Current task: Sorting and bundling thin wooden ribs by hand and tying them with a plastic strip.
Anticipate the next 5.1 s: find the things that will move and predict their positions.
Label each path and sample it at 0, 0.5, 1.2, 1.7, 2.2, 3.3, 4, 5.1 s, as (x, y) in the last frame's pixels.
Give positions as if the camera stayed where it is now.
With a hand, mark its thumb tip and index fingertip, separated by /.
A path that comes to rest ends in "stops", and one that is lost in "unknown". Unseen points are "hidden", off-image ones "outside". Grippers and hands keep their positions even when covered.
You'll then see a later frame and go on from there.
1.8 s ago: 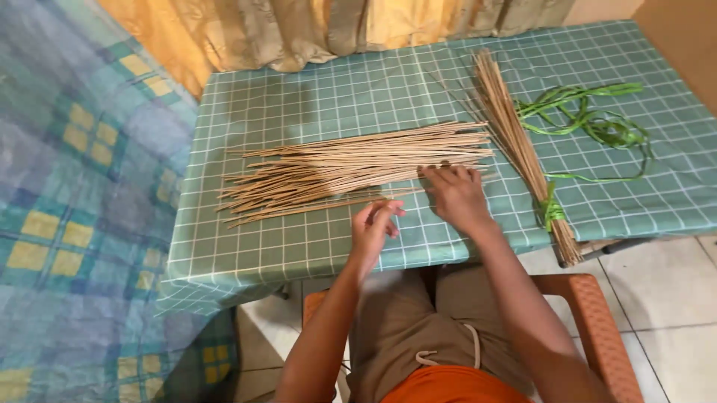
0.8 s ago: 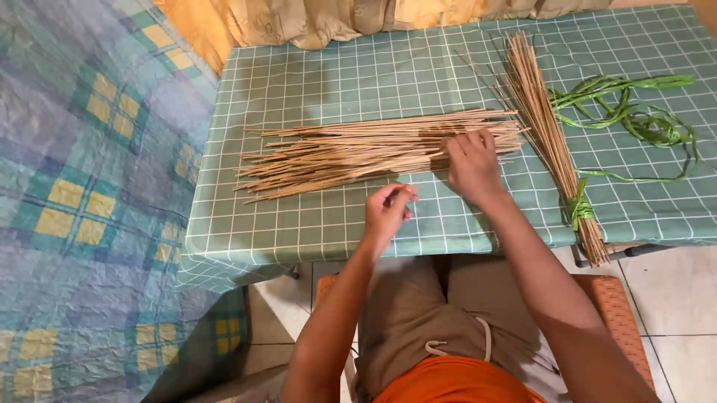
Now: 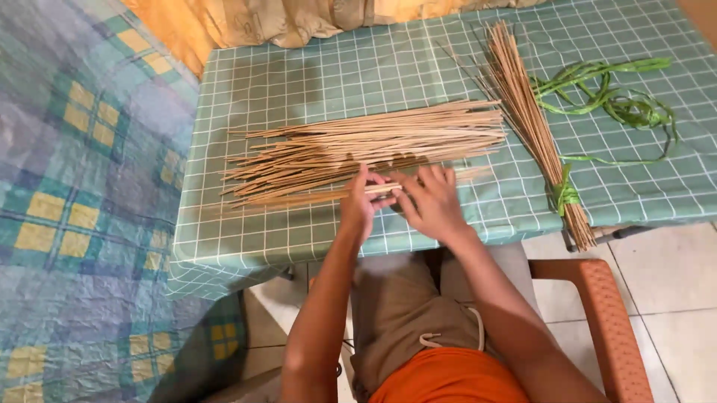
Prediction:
left hand: (362, 165)/(383, 182) (344, 165)/(367, 176) (351, 165)/(367, 181) (349, 164)/(365, 185) (354, 167)/(370, 184) (355, 166)/(379, 172) (362, 166)/(384, 180) (353, 163)/(365, 171)
right hand: (395, 192)/(394, 180) (464, 169)/(480, 148) (455, 178)/(480, 136) (468, 165)/(466, 141) (471, 190)/(451, 144) (486, 162)/(484, 161) (441, 181)/(447, 178) (451, 181)/(474, 141)

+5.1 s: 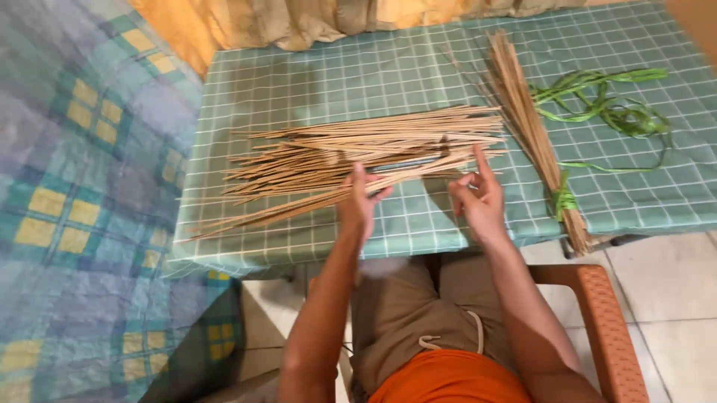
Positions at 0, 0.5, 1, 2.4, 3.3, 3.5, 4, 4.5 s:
small bunch of thin wooden ribs: (350, 191) (359, 187) (340, 183) (344, 178) (344, 181) (343, 181) (338, 182) (337, 181)
left hand: (356, 164)/(368, 173) (384, 159)/(404, 176) (354, 156)/(376, 165) (350, 153)/(370, 167) (356, 157)/(374, 172) (359, 157)/(373, 171) (348, 156)/(365, 170) (349, 154)/(367, 167)
right hand: (453, 185)/(477, 146) (483, 164)/(483, 159) (464, 169)/(452, 159) (481, 167)/(506, 132) (454, 188)/(466, 146) (446, 186)/(468, 145) (465, 179)/(463, 158) (465, 177)/(465, 172)

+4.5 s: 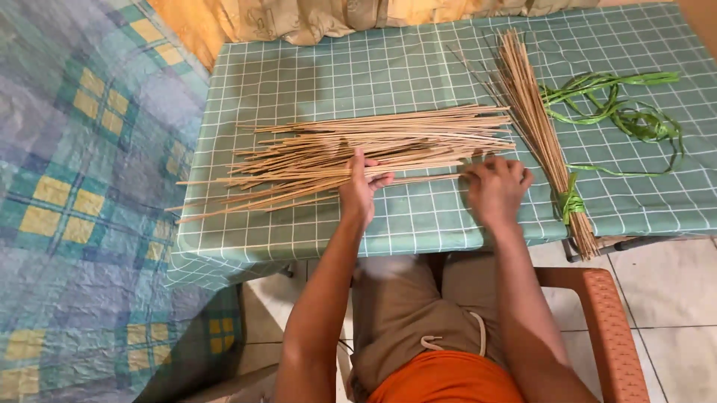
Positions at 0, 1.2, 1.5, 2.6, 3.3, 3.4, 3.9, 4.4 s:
left hand: (354, 151)/(372, 165) (363, 154)/(369, 162) (359, 154)/(371, 165) (361, 154)/(371, 165) (357, 153)/(368, 163) (358, 153)/(370, 163) (360, 156)/(372, 172) (386, 170)/(395, 172)
right hand: (470, 177)/(470, 172) (459, 187)/(459, 160) (461, 178)/(501, 142) (435, 204)/(448, 166) (470, 183)/(469, 179) (472, 185)/(470, 182) (492, 174)/(487, 174) (470, 186)/(460, 188)

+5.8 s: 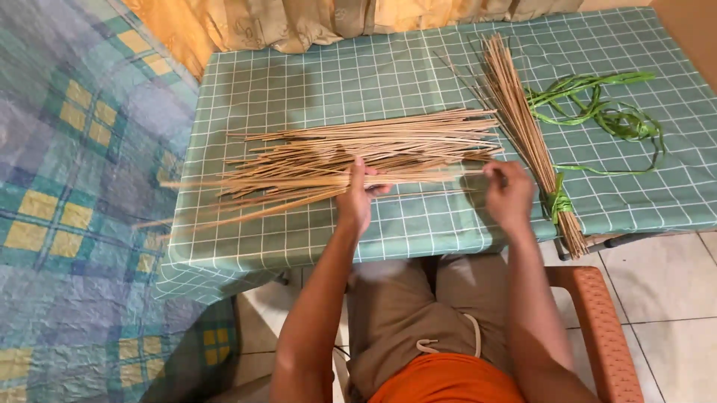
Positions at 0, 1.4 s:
small bunch of thin wooden ribs: (330, 184) (347, 186)
left hand: (357, 160)/(373, 174) (377, 171)/(394, 170)
right hand: (495, 170)/(490, 171) (443, 189)/(447, 158)

